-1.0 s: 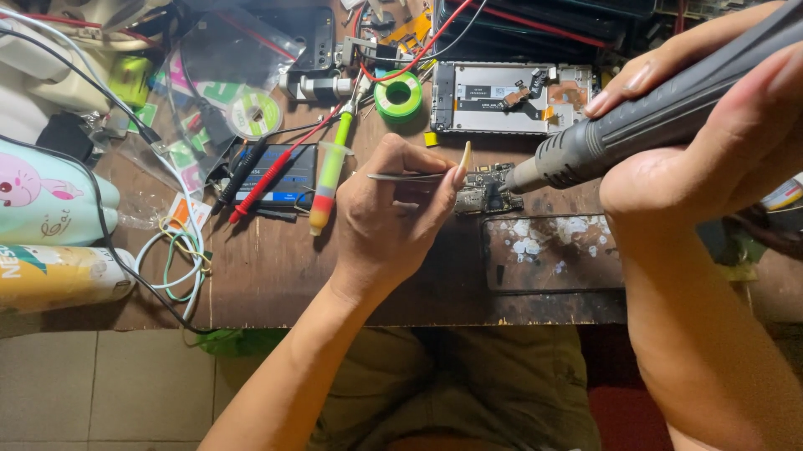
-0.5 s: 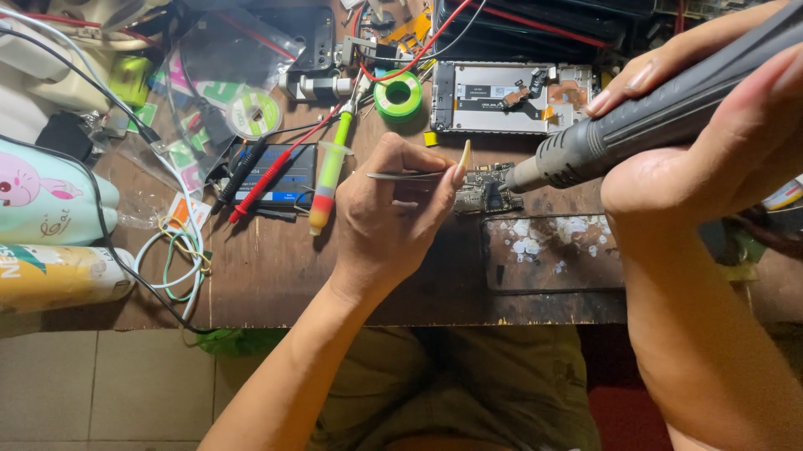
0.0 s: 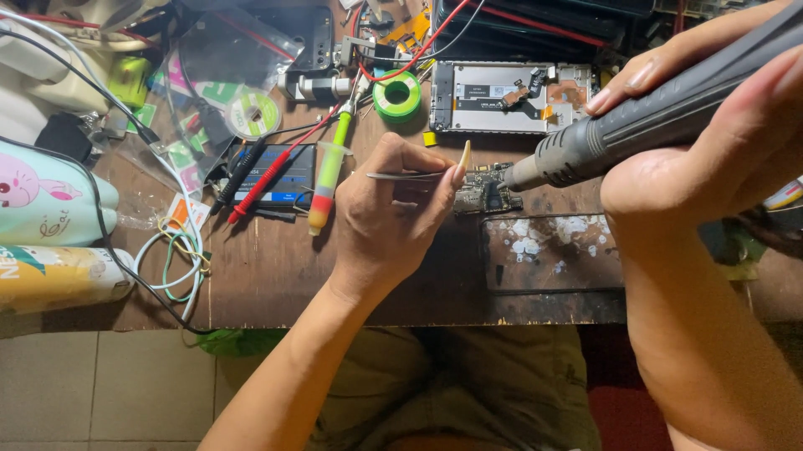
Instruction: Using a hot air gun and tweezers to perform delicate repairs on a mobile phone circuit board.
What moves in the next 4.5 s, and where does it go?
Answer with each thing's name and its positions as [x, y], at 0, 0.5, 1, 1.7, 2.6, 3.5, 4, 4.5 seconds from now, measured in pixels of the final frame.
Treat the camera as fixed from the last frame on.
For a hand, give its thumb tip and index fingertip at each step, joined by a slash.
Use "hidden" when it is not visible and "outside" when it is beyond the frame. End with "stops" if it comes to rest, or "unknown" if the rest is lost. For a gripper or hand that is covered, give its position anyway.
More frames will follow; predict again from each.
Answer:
right hand: [784, 45]/[670, 100] [782, 44]/[665, 108] [785, 51]/[661, 103] [782, 44]/[662, 107] [778, 51]/[668, 107] [765, 53]/[646, 103] [755, 55]/[661, 102] [759, 49]/[651, 106]

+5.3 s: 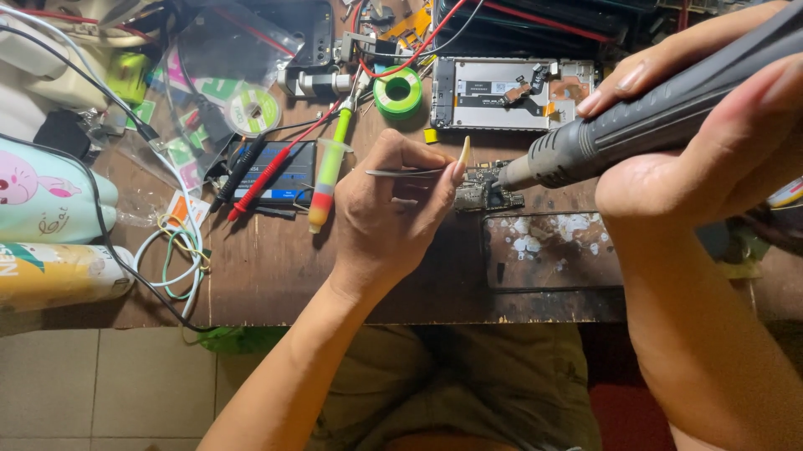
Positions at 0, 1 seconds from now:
right hand: [771, 51]/[654, 100] [768, 34]/[680, 88]

